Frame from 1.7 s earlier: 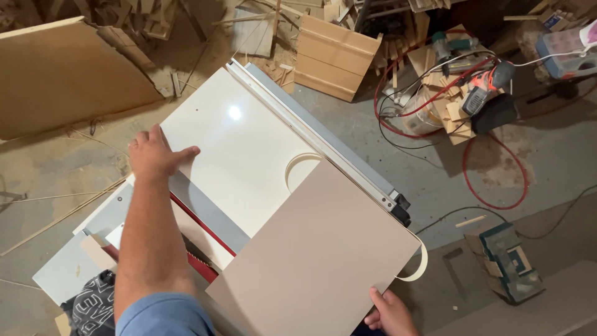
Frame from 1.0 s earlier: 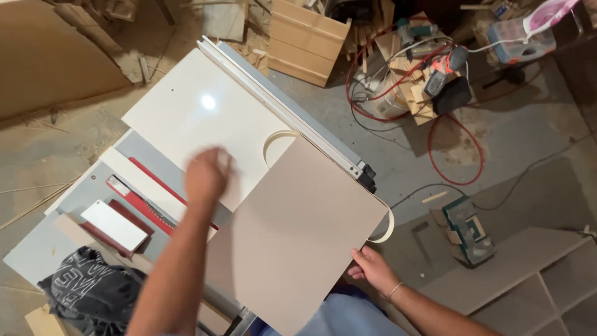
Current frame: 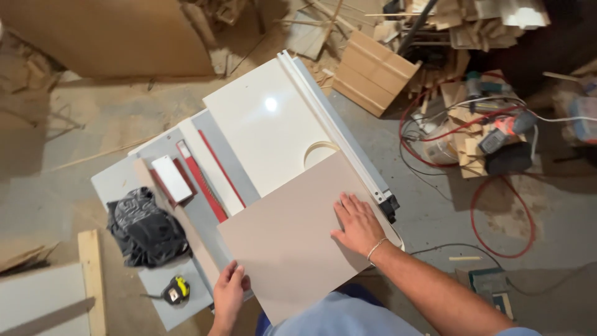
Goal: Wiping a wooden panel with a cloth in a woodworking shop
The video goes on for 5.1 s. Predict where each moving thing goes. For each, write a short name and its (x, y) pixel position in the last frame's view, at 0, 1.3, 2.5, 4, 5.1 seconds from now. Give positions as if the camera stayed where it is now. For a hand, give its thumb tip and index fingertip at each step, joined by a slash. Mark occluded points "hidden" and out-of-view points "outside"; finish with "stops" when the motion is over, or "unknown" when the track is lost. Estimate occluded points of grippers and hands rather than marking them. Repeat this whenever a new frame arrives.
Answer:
beige laminated wooden panel: (300, 233) (291, 241) (295, 232) (288, 231) (299, 235)
left hand: (239, 268)/(235, 264) (234, 278)/(233, 269) (260, 291)/(258, 286) (214, 298)/(217, 280) (259, 328)/(244, 322)
right hand: (333, 234)/(335, 205) (299, 255)/(284, 220) (305, 247)/(276, 211) (302, 247)/(276, 210) (302, 255)/(279, 210)

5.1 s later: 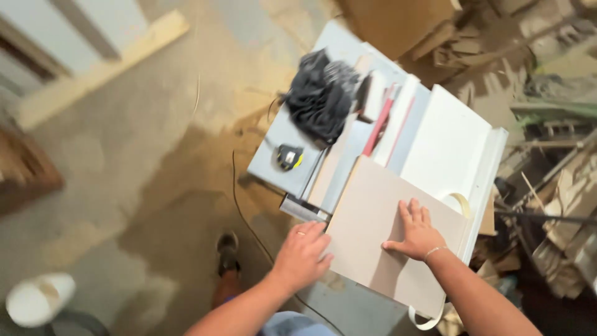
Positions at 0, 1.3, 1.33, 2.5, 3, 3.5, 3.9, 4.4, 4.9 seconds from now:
beige laminated wooden panel: (396, 233) (408, 247) (407, 247) (411, 242) (410, 237) (412, 236) (412, 233) stops
left hand: (329, 254)/(328, 237) (329, 237)/(359, 205) (329, 237)/(360, 204) (345, 285)/(374, 245) (342, 275)/(371, 242) (347, 272)/(374, 239) (346, 269)/(374, 236) stops
right hand: (381, 247)/(402, 203) (388, 301)/(409, 260) (385, 306)/(407, 263) (389, 247)/(415, 222) (390, 243)/(416, 219) (391, 240)/(417, 216) (390, 237)/(418, 215) (392, 234)/(422, 212) (394, 234)/(424, 211)

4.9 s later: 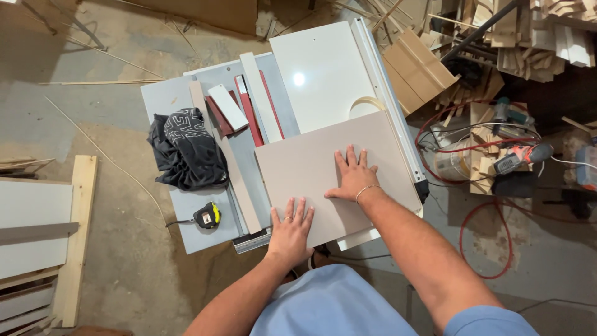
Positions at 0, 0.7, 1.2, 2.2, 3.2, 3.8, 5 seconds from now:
beige laminated wooden panel: (338, 179) (338, 179) (338, 177) (340, 172) (336, 171) (335, 170) (331, 165)
white and red sanding block: (227, 108) (227, 108) (228, 109) (218, 97) (202, 217) stops
left hand: (310, 253)/(311, 210) (287, 214)/(281, 204) (227, 105)/(210, 105) (226, 99)/(207, 89) (198, 215)/(180, 212) (283, 243)/(273, 215) (282, 243)/(270, 209)
right hand: (326, 196)/(338, 154) (325, 193)/(336, 152) (324, 189)/(335, 149) (326, 186)/(337, 145) (322, 185)/(335, 146) (323, 184)/(334, 144) (320, 179)/(332, 139)

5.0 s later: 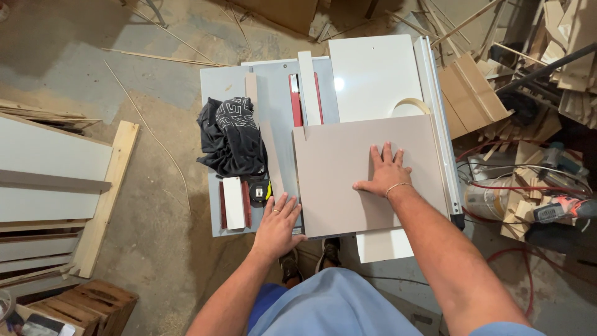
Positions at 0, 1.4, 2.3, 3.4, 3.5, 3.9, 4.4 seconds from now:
beige laminated wooden panel: (368, 175) (365, 170) (368, 166) (366, 162) (366, 162) stops
left hand: (305, 241)/(299, 206) (304, 233)/(299, 202) (321, 234)/(319, 202) (359, 207)/(363, 188) (359, 207)/(363, 188) (359, 212)/(364, 186) (361, 205)/(366, 183)
right hand: (355, 187)/(374, 150) (355, 180)/(373, 143) (354, 177)/(372, 140) (352, 169)/(371, 135) (352, 168)/(371, 135) (352, 167)/(370, 133) (353, 163)/(371, 132)

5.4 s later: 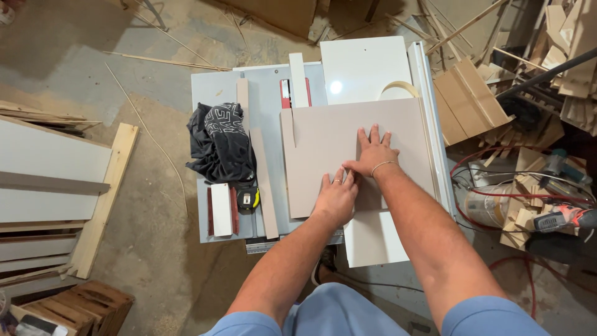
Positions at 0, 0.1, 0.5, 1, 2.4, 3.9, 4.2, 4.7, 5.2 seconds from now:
beige laminated wooden panel: (356, 157) (356, 157) (356, 155) (355, 154) (355, 146) (355, 139) stops
left hand: (349, 205)/(356, 185) (349, 206)/(355, 185) (349, 204)/(356, 182) (351, 204)/(356, 180) (352, 205)/(354, 173) (351, 196)/(357, 162) stops
right hand: (342, 164)/(362, 132) (342, 164)/(362, 132) (342, 162)/(362, 130) (342, 161)/(362, 129) (345, 151)/(362, 121) (367, 192)/(368, 159) (363, 196)/(366, 158) stops

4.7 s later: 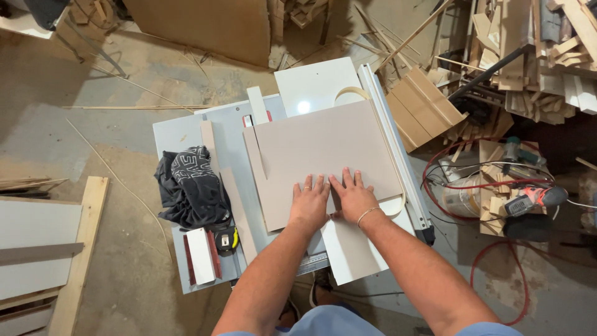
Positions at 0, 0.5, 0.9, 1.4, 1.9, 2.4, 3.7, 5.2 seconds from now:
beige laminated wooden panel: (322, 163) (322, 162) (321, 160) (320, 159) (320, 158) (321, 157) (317, 153) (315, 146)
left hand: (327, 217)/(327, 184) (328, 217)/(328, 183) (320, 231)/(315, 208) (270, 234)/(256, 215) (270, 232)/(257, 214) stops

